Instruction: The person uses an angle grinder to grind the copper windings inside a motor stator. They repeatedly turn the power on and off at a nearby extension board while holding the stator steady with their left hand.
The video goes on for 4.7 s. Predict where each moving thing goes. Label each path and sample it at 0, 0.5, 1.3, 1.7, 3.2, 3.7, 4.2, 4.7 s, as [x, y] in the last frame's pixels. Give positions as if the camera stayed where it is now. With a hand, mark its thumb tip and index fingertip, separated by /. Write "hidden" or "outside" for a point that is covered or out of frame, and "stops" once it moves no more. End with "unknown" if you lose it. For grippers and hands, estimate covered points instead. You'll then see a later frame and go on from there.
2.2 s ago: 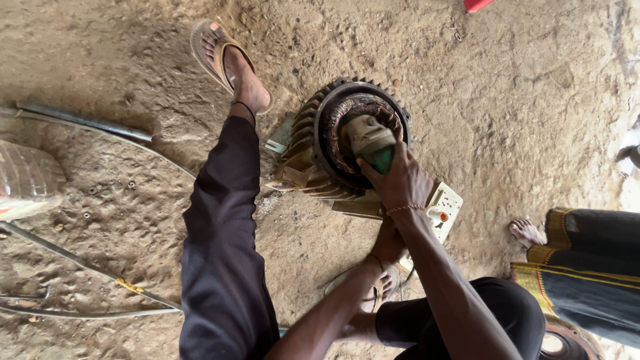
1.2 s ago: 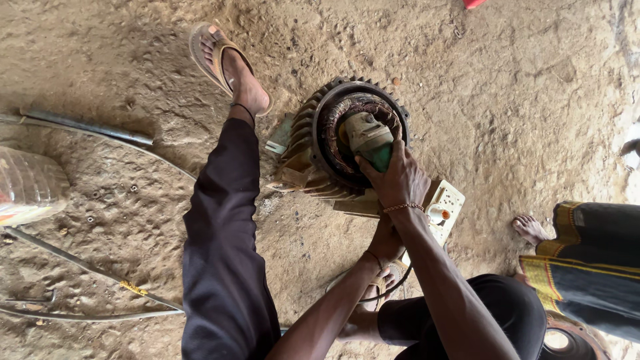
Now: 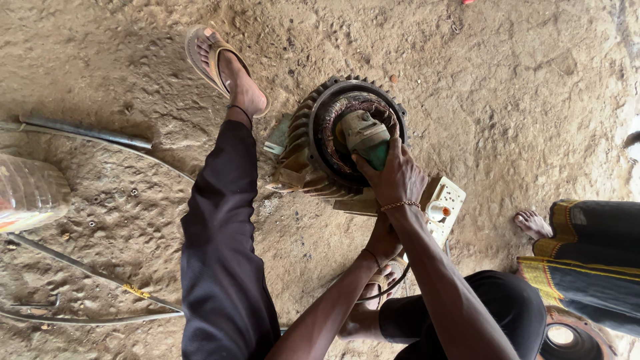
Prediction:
left hand: [413, 226]/[409, 212] [414, 222]/[411, 212] [416, 222]/[410, 204] [413, 222]/[406, 204] [419, 218]/[410, 198] [416, 220]/[403, 198] [417, 219]/[404, 196] [416, 219]/[404, 201]

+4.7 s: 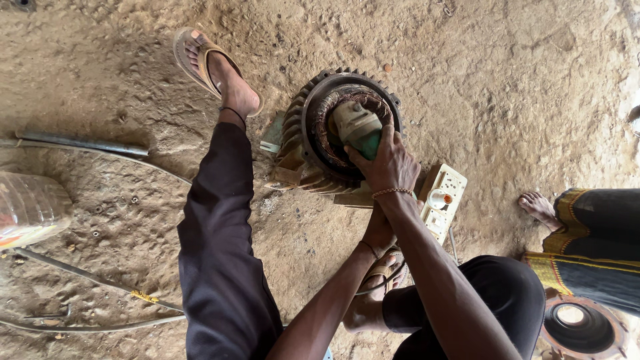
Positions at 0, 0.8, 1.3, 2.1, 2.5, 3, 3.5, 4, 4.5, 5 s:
left hand: [416, 209]/[404, 192] [414, 210]/[404, 188] [414, 209]/[402, 185] [414, 210]/[405, 187] [414, 209]/[406, 190] [412, 209]/[402, 185] [415, 207]/[407, 189] [412, 208]/[403, 187] [402, 199]/[406, 188] [409, 203]/[401, 188]

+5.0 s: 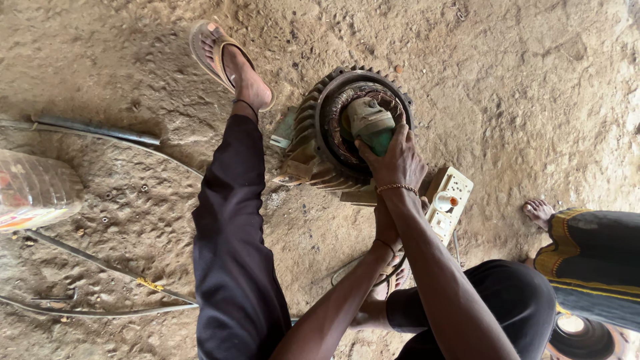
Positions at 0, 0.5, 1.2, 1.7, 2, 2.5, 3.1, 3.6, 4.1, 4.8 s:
left hand: [418, 202]/[410, 187] [400, 191]/[412, 185] [403, 185]/[413, 181] [412, 159]/[416, 156] [414, 144]/[415, 144] [408, 166]/[407, 165] [445, 168]/[437, 169] [432, 187]/[418, 186] [434, 192]/[412, 184] [432, 193]/[410, 179]
right hand: [356, 147]/[404, 121] [354, 148]/[397, 133] [353, 145]/[397, 127] [354, 140]/[405, 111] [355, 137]/[399, 123] [356, 135]/[397, 125] [354, 138]/[399, 122] [356, 139]/[402, 121] [354, 138]/[397, 123] [354, 137]/[395, 126]

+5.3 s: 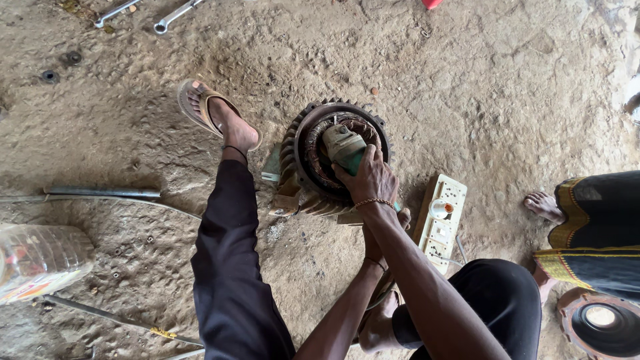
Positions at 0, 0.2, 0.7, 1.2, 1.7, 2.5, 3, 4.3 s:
green angle grinder: [356, 163] [355, 163] [356, 163] [355, 163] [356, 162] [354, 162] [354, 162] [382, 177]
left hand: [413, 213]/[398, 206] [415, 210]/[405, 216] [414, 211]/[399, 205] [410, 209]/[402, 215] [408, 210]/[400, 215] [407, 207]/[402, 221] [406, 206]/[401, 220] [426, 235]/[402, 215]
right hand: [332, 169]/[372, 148] [332, 168]/[370, 150] [332, 170]/[370, 150] [332, 169]/[371, 149] [332, 169]/[371, 149] [332, 168]/[372, 148] [331, 171]/[374, 147] [362, 187]/[393, 170]

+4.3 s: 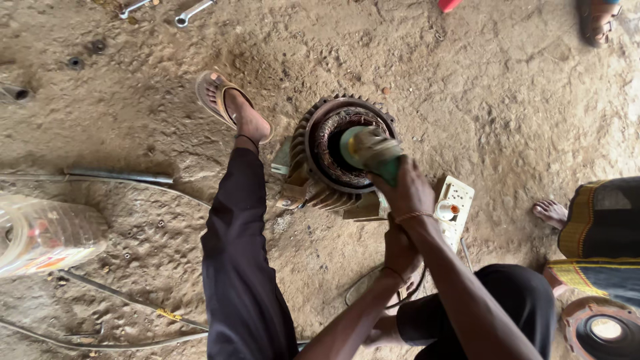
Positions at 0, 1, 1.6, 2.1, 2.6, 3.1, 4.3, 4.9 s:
green angle grinder: [389, 171] [557, 212] [536, 198] [482, 199] [392, 184] [375, 177] [369, 170] [367, 170]
left hand: [430, 230]/[407, 211] [297, 178]/[297, 184] [313, 197]/[300, 194] [482, 290]/[447, 243] [443, 248]/[423, 221] [426, 235]/[409, 214] [429, 221]/[425, 222] [427, 209]/[425, 207]
right hand: [369, 179]/[400, 164] [568, 195]/[560, 204] [554, 177]/[541, 180] [493, 186]/[492, 158] [370, 191]/[399, 174] [352, 183]/[383, 164] [348, 179]/[383, 150] [346, 179]/[380, 153]

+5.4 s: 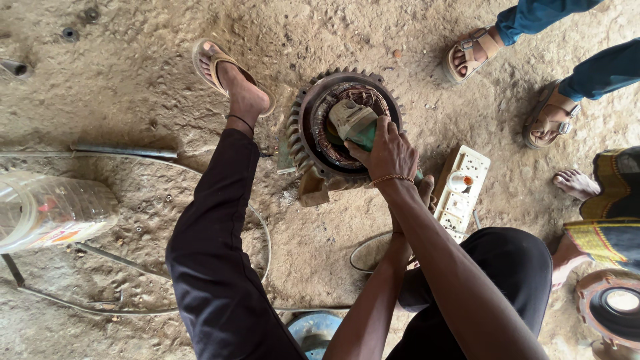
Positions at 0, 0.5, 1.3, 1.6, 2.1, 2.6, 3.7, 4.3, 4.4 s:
green angle grinder: [368, 138] [367, 138] [400, 153] [458, 163] [540, 168] [540, 175] [386, 153] [383, 148] [383, 147]
left hand: [431, 175]/[427, 172] [428, 178]/[421, 175] [435, 222]/[423, 207] [319, 176]/[306, 168] [309, 183]/[313, 190] [352, 204]/[343, 204] [400, 195]/[421, 195] [433, 212]/[408, 186] [411, 189]/[416, 185]
right hand: [345, 149]/[381, 120] [341, 150]/[380, 124] [383, 153]/[411, 148] [449, 149]/[461, 152] [548, 143]/[543, 144] [549, 111]/[533, 103] [367, 159]/[402, 141] [362, 154]/[398, 137] [361, 153]/[395, 137]

